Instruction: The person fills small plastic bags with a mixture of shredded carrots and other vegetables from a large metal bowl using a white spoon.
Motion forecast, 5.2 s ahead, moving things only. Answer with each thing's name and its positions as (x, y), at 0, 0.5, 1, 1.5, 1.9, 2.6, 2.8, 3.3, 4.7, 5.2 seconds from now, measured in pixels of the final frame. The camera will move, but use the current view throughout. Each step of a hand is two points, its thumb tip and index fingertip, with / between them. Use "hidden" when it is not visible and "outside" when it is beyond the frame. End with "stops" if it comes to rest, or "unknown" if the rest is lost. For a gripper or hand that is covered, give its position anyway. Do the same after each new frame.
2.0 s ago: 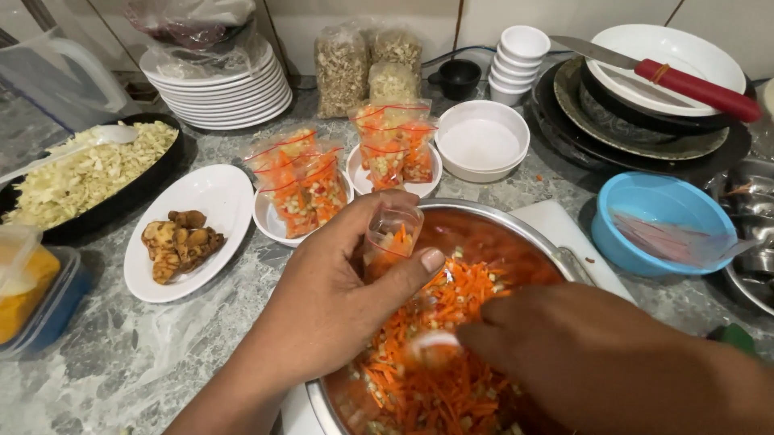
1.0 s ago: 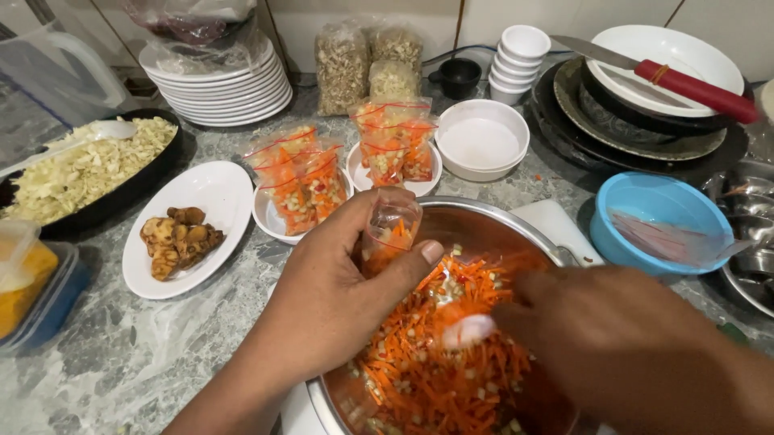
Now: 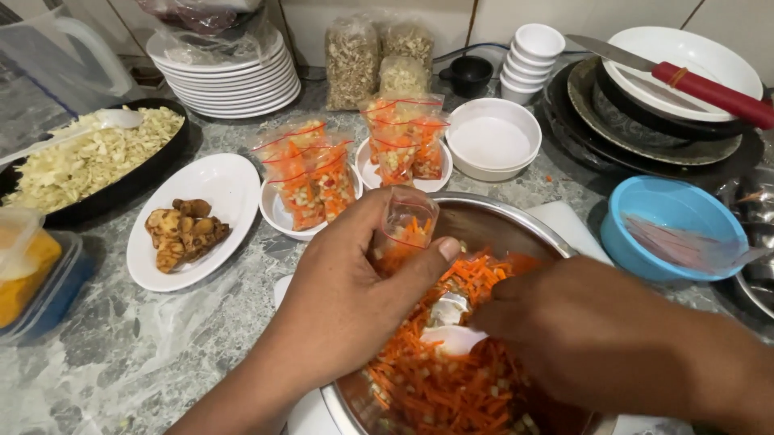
small clear zip bag with red seal: (404, 230) (410, 234) (411, 240) (444, 272) (456, 290) (444, 284) (445, 282) (448, 294) (405, 235) (408, 237)
white plastic spoon: (456, 338) (452, 349) (477, 338) (539, 282) (498, 279) (505, 263) (502, 264) (505, 273) (445, 288) (445, 329)
left hand: (451, 244)/(433, 226) (456, 252)/(442, 225) (455, 254)/(446, 232) (458, 307)/(458, 219) (492, 328)/(482, 243) (470, 317)/(454, 240) (463, 310)/(456, 235) (463, 323)/(471, 263) (455, 254)/(433, 222) (459, 255)/(439, 230)
right hand: (523, 349)/(480, 342) (504, 349)/(489, 362) (540, 306)/(493, 317) (618, 260)/(564, 255) (568, 282)/(539, 282) (462, 265)/(598, 298) (483, 262)/(592, 308) (442, 285)/(599, 299) (472, 299)/(482, 301) (522, 344)/(520, 338)

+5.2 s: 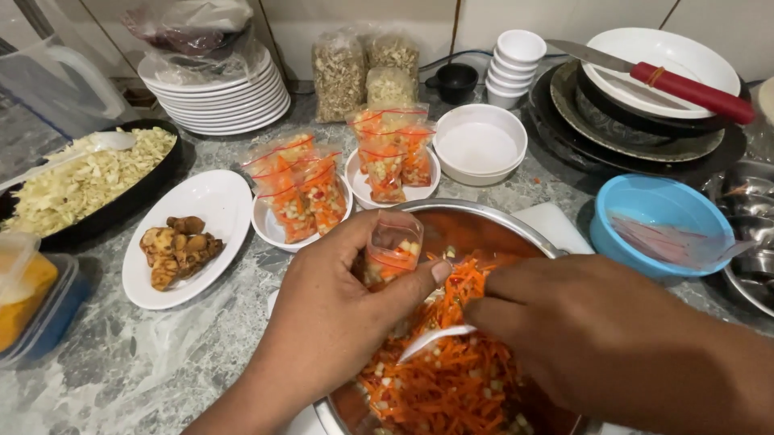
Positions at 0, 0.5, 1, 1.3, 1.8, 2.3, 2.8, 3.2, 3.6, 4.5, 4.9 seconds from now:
small clear zip bag with red seal: (392, 249) (396, 250) (394, 250) (395, 249) (395, 249) (397, 250) (396, 251) (412, 261) (428, 289) (434, 296) (437, 302)
white plastic spoon: (435, 338) (461, 269) (442, 321) (431, 323) (433, 323) (451, 304) (446, 329) (513, 317) (500, 265) (480, 281) (475, 293)
left hand: (442, 265)/(423, 241) (446, 268)/(421, 235) (442, 268)/(422, 236) (439, 268)/(422, 235) (442, 268)/(424, 236) (446, 269)/(423, 239) (445, 270)/(423, 240) (448, 288)/(438, 251) (465, 316)/(447, 248) (452, 322)/(451, 251) (468, 329)/(459, 256)
right hand: (512, 350)/(509, 345) (516, 303)/(501, 287) (516, 332)/(477, 322) (487, 334)/(464, 333) (487, 332)/(475, 329) (516, 320)/(496, 312) (517, 320)/(496, 324) (619, 273)/(549, 287) (591, 267)/(548, 245) (476, 293)/(534, 291) (464, 336)/(495, 271)

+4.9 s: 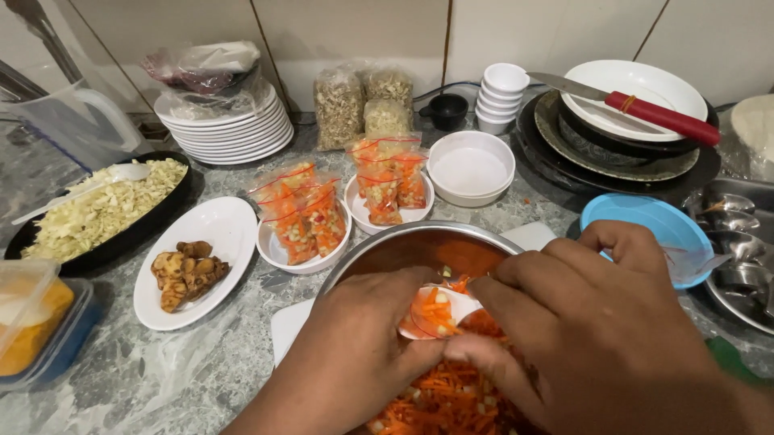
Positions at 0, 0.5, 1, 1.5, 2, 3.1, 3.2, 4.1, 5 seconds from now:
small clear zip bag with red seal: (424, 315) (426, 323) (427, 326) (431, 332) (427, 327) (433, 325) (430, 327) stops
white plastic spoon: (457, 306) (465, 307) (465, 306) (465, 306) (464, 306) (470, 303) (469, 300) (472, 297) (476, 293)
left hand: (453, 340)/(444, 272) (442, 347)/(421, 336) (443, 344)/(427, 332) (444, 346)/(431, 325) (443, 346)/(451, 284) (450, 346)/(450, 309) (452, 347)/(453, 279) (456, 346)/(455, 280) (463, 342)/(452, 305)
right hand: (448, 346)/(475, 285) (428, 320)/(531, 324) (442, 304)/(525, 321) (440, 302)/(513, 319) (449, 309)/(514, 315) (472, 283)/(539, 315) (451, 293)/(536, 316) (442, 291)/(543, 311) (492, 275)/(565, 295)

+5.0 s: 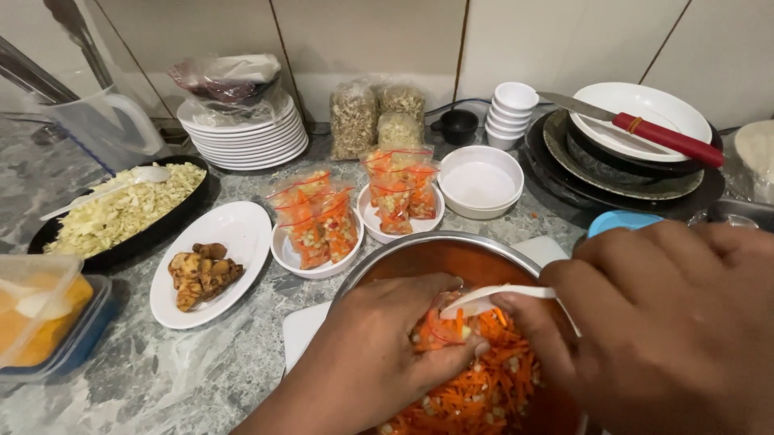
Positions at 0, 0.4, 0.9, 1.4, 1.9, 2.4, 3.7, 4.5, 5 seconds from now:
small clear zip bag with red seal: (441, 327) (444, 329) (438, 310) (438, 312) (446, 312) (442, 323) (441, 316) (418, 283) (419, 284)
white plastic spoon: (490, 296) (495, 284) (506, 334) (504, 360) (488, 350) (522, 403) (495, 392) (507, 309) (470, 340)
left hand: (476, 343)/(466, 308) (472, 344)/(472, 303) (463, 333)/(459, 271) (477, 338)/(467, 295) (480, 374)/(425, 228) (486, 373)/(457, 250) (484, 348)/(478, 286) (453, 313)/(446, 269) (455, 314)/(445, 239)
right hand: (507, 280)/(575, 301) (452, 297)/(594, 302) (519, 323)/(483, 306) (474, 323)/(465, 321) (512, 300)/(495, 311) (470, 338)/(474, 331) (470, 343)/(462, 345) (554, 302)/(555, 297) (463, 328)/(466, 322)

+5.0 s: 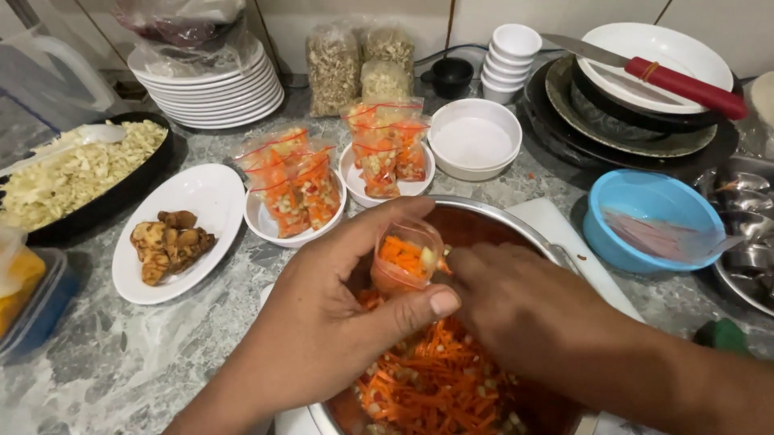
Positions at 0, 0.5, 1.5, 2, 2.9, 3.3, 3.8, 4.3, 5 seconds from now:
small clear zip bag with red seal: (405, 259) (404, 248) (412, 253) (398, 243) (402, 244) (425, 265) (434, 291) (442, 291) (444, 295)
white plastic spoon: (463, 314) (425, 345) (461, 344) (465, 316) (471, 345) (531, 304) (493, 277) (487, 280) (484, 275)
left hand: (447, 293)/(436, 205) (445, 278)/(430, 209) (452, 288)/(436, 211) (440, 267)/(425, 231) (444, 270)/(428, 241) (459, 300)/(442, 227) (476, 322)/(453, 240) (463, 324)/(449, 235) (468, 324)/(449, 248)
right hand: (455, 300)/(458, 293) (495, 359)/(458, 339) (503, 358)/(512, 351) (515, 318)/(531, 322) (519, 320)/(520, 342) (596, 276)/(558, 271) (547, 276)/(528, 264) (508, 284)/(540, 278) (493, 276)/(524, 270)

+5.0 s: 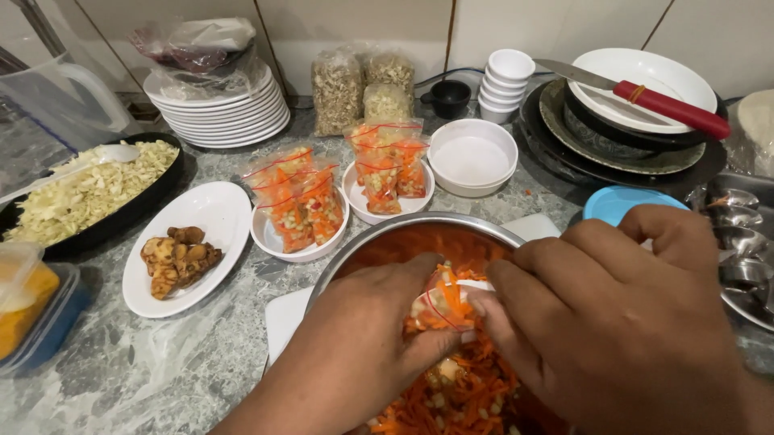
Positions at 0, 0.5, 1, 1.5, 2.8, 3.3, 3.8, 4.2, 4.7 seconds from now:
white plastic spoon: (474, 286) (479, 290) (483, 288) (474, 292) (454, 303) (450, 306) (469, 301) (480, 296) (506, 289)
right hand: (482, 287)/(512, 281) (444, 288)/(539, 305) (457, 288)/(541, 301) (462, 281)/(542, 305) (529, 336)/(488, 281) (496, 357)/(477, 291) (482, 291)/(536, 300) (519, 304)/(510, 268) (475, 408)/(483, 285)

